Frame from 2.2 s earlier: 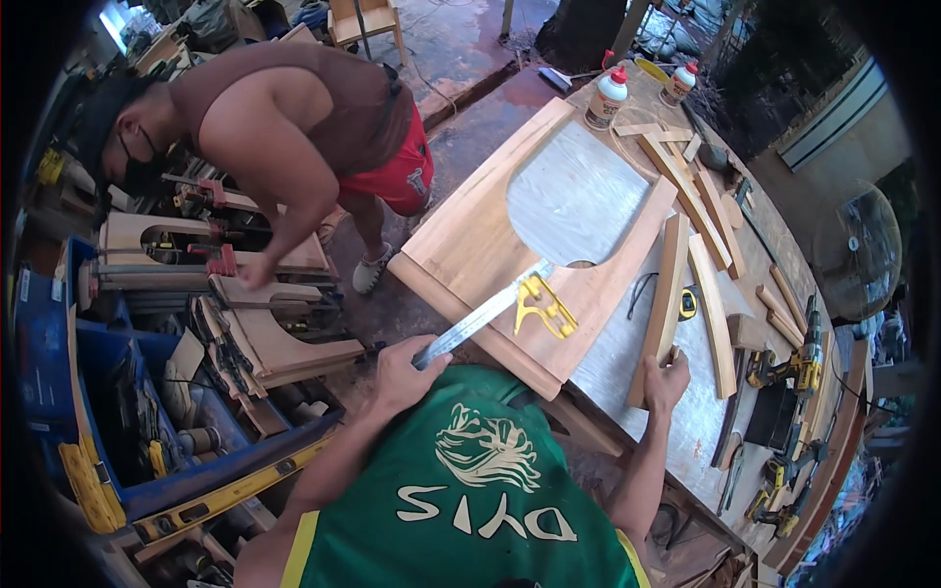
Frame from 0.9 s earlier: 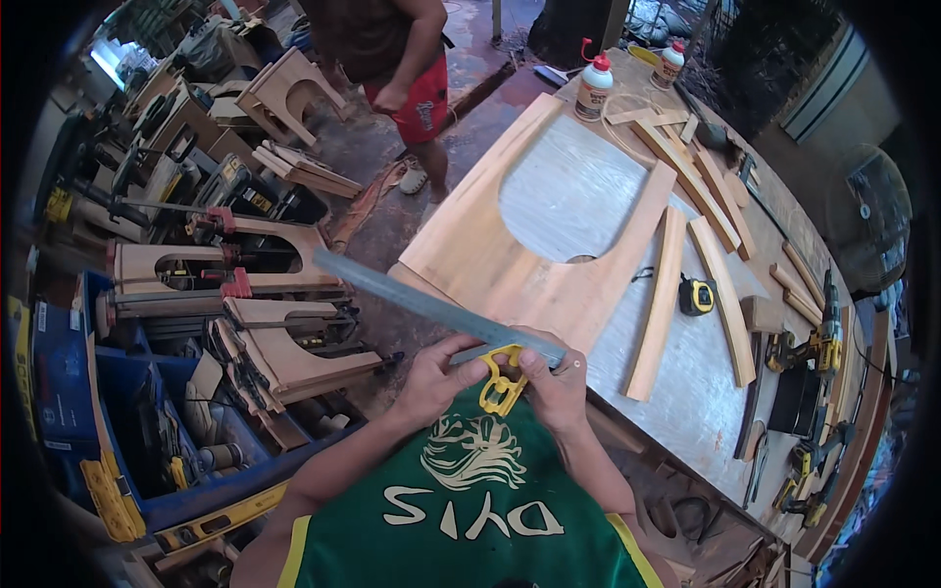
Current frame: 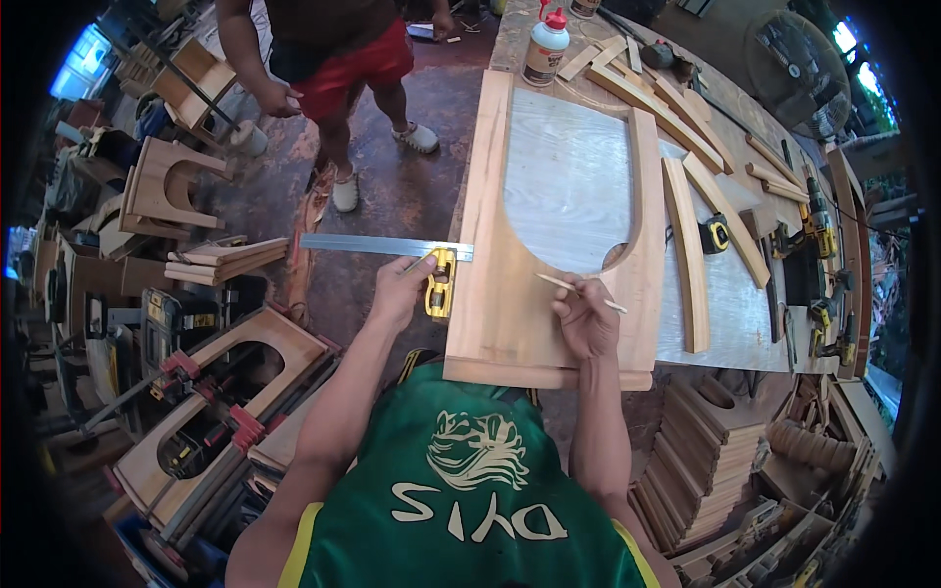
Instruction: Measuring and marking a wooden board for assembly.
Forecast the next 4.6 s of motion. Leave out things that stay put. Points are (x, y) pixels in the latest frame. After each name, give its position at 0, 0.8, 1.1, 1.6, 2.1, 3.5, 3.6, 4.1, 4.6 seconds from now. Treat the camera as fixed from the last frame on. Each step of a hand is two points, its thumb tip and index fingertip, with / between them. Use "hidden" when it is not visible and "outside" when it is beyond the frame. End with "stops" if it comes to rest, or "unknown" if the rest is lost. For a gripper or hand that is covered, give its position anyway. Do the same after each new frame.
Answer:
combination square with yellow head: (404, 253) (399, 253) (399, 252) (396, 255) (463, 335) (718, 301) (720, 300) (733, 315) (733, 315)
pencil: (584, 293) (522, 270) (521, 268) (556, 255) (667, 363) (739, 305) (745, 307) (679, 277) (541, 227)
curved wooden strip: (688, 250) (688, 250) (688, 250) (688, 250) (688, 250) (688, 252) (694, 269) (522, 351) (488, 330)
left hand: (432, 252)/(436, 252) (432, 254)/(436, 257) (432, 253)/(435, 256) (429, 258)/(432, 257) (514, 370)/(511, 363) (686, 325)/(673, 276) (673, 349)/(667, 294) (510, 434)/(473, 383) (468, 406)/(451, 365)
right hand: (601, 276)/(581, 275) (501, 260)/(508, 265) (498, 258)/(504, 261) (537, 247)/(540, 253) (654, 361)/(655, 346) (726, 304)/(724, 301) (731, 303)/(727, 301) (706, 305)/(708, 294) (507, 247)/(526, 231)

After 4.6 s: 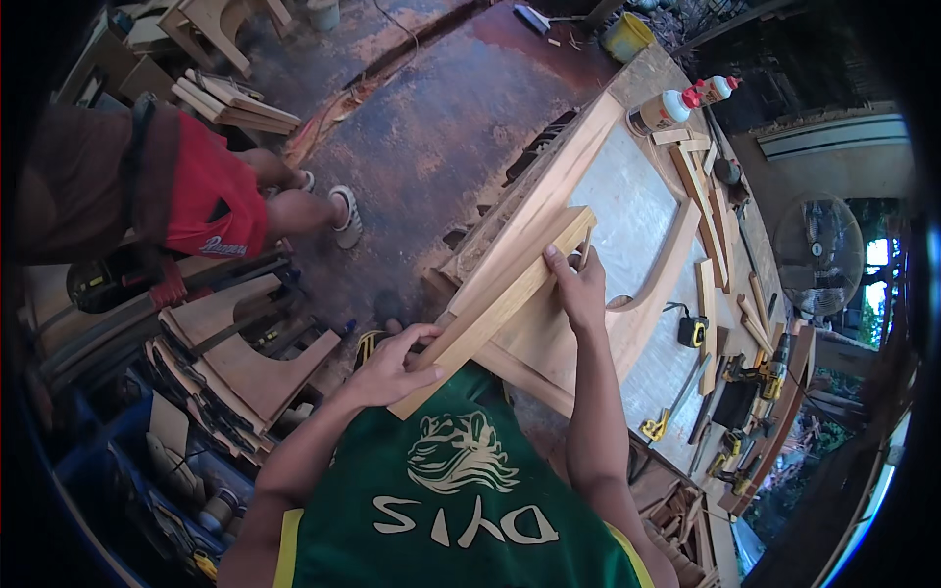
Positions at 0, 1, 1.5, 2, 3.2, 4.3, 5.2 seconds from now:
curved wooden strip: (497, 309) (491, 296) (496, 292) (498, 287) (496, 287) (498, 289) (490, 292)
left hand: (441, 371)/(438, 323) (450, 351)/(444, 312) (449, 355)/(444, 318) (448, 354)/(442, 318) (449, 357)/(441, 321) (449, 357)/(444, 319) (523, 267)/(478, 202)
right hand: (552, 246)/(566, 243) (566, 228)/(563, 239) (562, 236)/(560, 237) (558, 235)/(559, 233) stops

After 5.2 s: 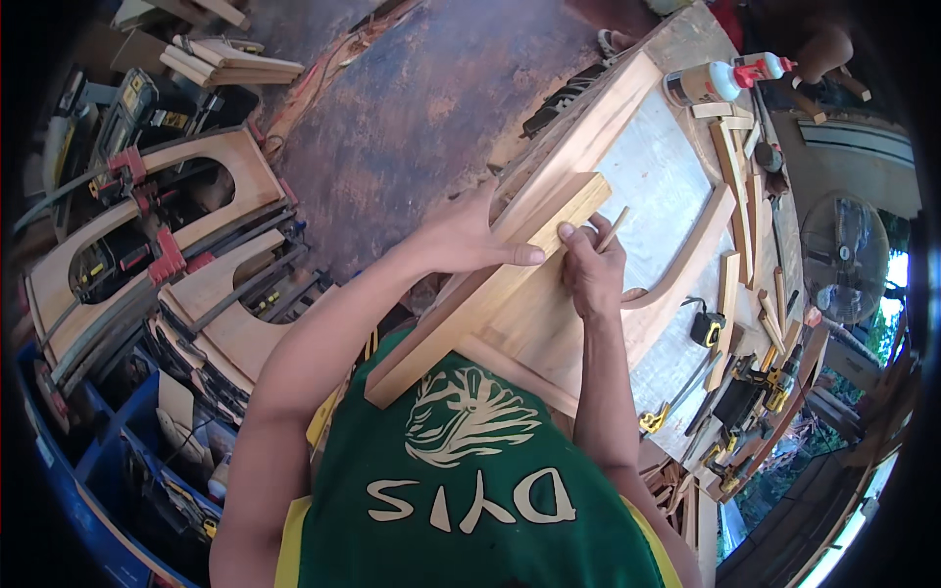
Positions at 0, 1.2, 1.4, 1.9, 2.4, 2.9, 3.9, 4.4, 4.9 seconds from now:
pencil: (609, 235) (670, 163) (666, 253) (588, 253) (493, 364) (724, 372) (470, 260) stops
curved wooden strip: (488, 287) (519, 258) (492, 285) (504, 276) (483, 283) (485, 284) (474, 294) (500, 273) (470, 302)
left hand: (526, 264)/(482, 175) (537, 258)/(550, 226) (533, 259)/(546, 231) (490, 268)/(542, 222) (484, 258)/(544, 219) (520, 278)/(530, 252) (488, 284)/(527, 275) (475, 294)/(550, 228) (468, 287)/(514, 282)
right hand: (566, 223)/(578, 212) (665, 162)/(655, 159) (660, 245)/(660, 230) (588, 252)/(596, 233) (496, 338)/(503, 321) (704, 331)/(700, 324) (486, 254)/(478, 252) (609, 129)/(609, 127) (485, 263)/(467, 260)

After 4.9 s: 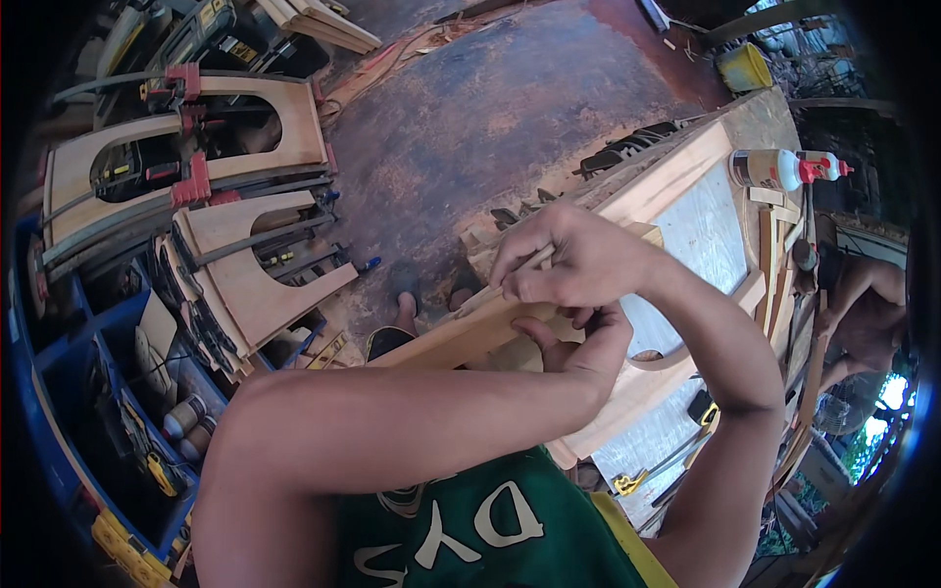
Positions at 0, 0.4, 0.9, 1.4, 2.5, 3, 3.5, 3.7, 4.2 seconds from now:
pencil: (515, 272) (498, 280) (637, 328) (754, 371) hidden (698, 430) (719, 453) (723, 477) (676, 515)
curved wooden strip: (493, 319) (485, 323) (525, 297) (550, 285) (639, 454) (650, 411) (651, 421) (652, 419) (652, 447)
curved wooden strip: (723, 399) (723, 399) (723, 399) (723, 399) (723, 399) (723, 397) (734, 433) (753, 454) (752, 517)
left hand: (496, 303)/(541, 310) (514, 310)/(550, 313) (502, 310)/(580, 267) (507, 331)/(524, 260) (619, 470)/(654, 430) (644, 426)/(655, 394) (616, 451)/(639, 424) (619, 452)/(641, 422) (656, 503)/(676, 460)
right hand: (525, 282)/(506, 274) (510, 288)/(495, 280) (663, 188)/(663, 183) (751, 387)/(756, 376) (631, 476)/(637, 480) (695, 432)/(715, 426) (704, 454)/(721, 455) (711, 475)/(727, 476) (689, 513)/(698, 492)

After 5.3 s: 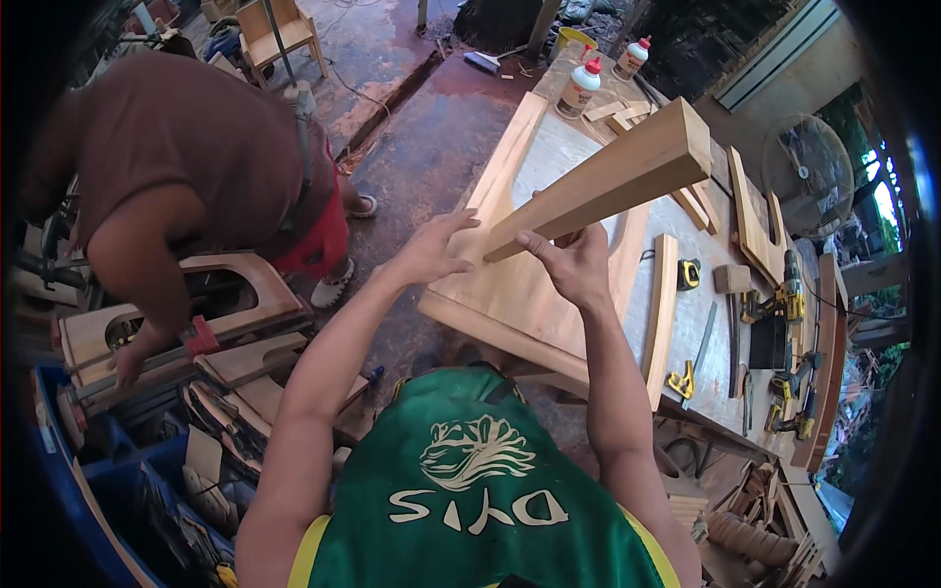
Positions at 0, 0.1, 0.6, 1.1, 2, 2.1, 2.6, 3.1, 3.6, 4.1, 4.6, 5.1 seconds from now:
curved wooden strip: (595, 187) (592, 175) (590, 192) (552, 234) (614, 195) (612, 222) (600, 214) (591, 201) stops
left hand: (468, 267)/(475, 209) (475, 261)/(484, 209) (481, 257)/(495, 215) (485, 195)/(504, 207) (485, 261)/(503, 208) (481, 260)/(500, 209) (485, 257)/(498, 212) (485, 257)/(496, 218) (479, 257)/(486, 226) (481, 254)/(483, 236) (481, 253)/(482, 238) (479, 256)/(476, 216)
right hand: (519, 232)/(538, 197) (517, 222)/(539, 190) (504, 231)/(522, 201) (580, 186)/(584, 151) (516, 230)/(542, 204) (516, 238)/(543, 200) (504, 241)/(538, 202) (504, 233)/(538, 202) (500, 256)/(519, 229) (497, 251)/(516, 226) stops

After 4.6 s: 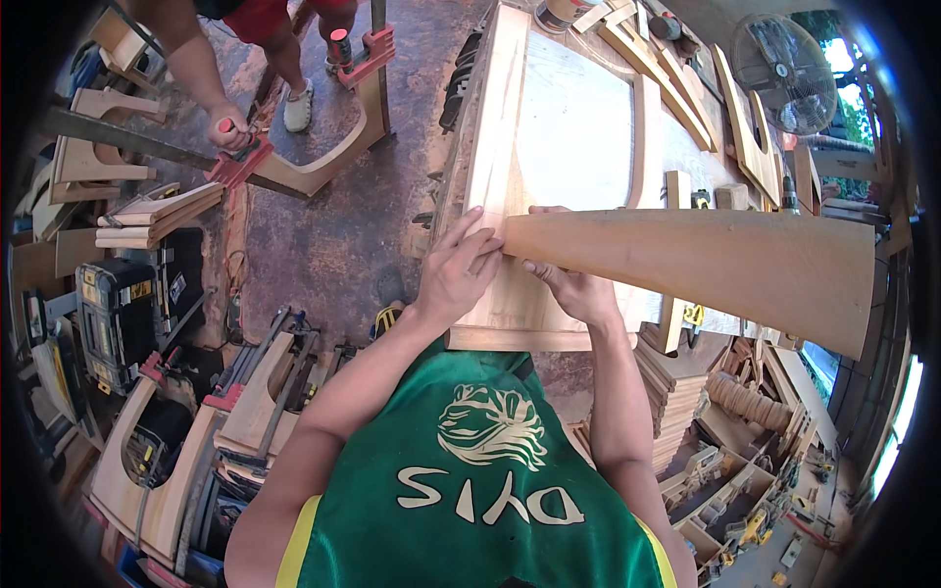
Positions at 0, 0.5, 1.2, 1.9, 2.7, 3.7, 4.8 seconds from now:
left hand: (494, 251)/(492, 232) (493, 257)/(479, 209) (493, 255)/(489, 223) (494, 253)/(494, 236) (492, 263)/(478, 203) (496, 255)/(497, 219) (497, 253)/(516, 199)

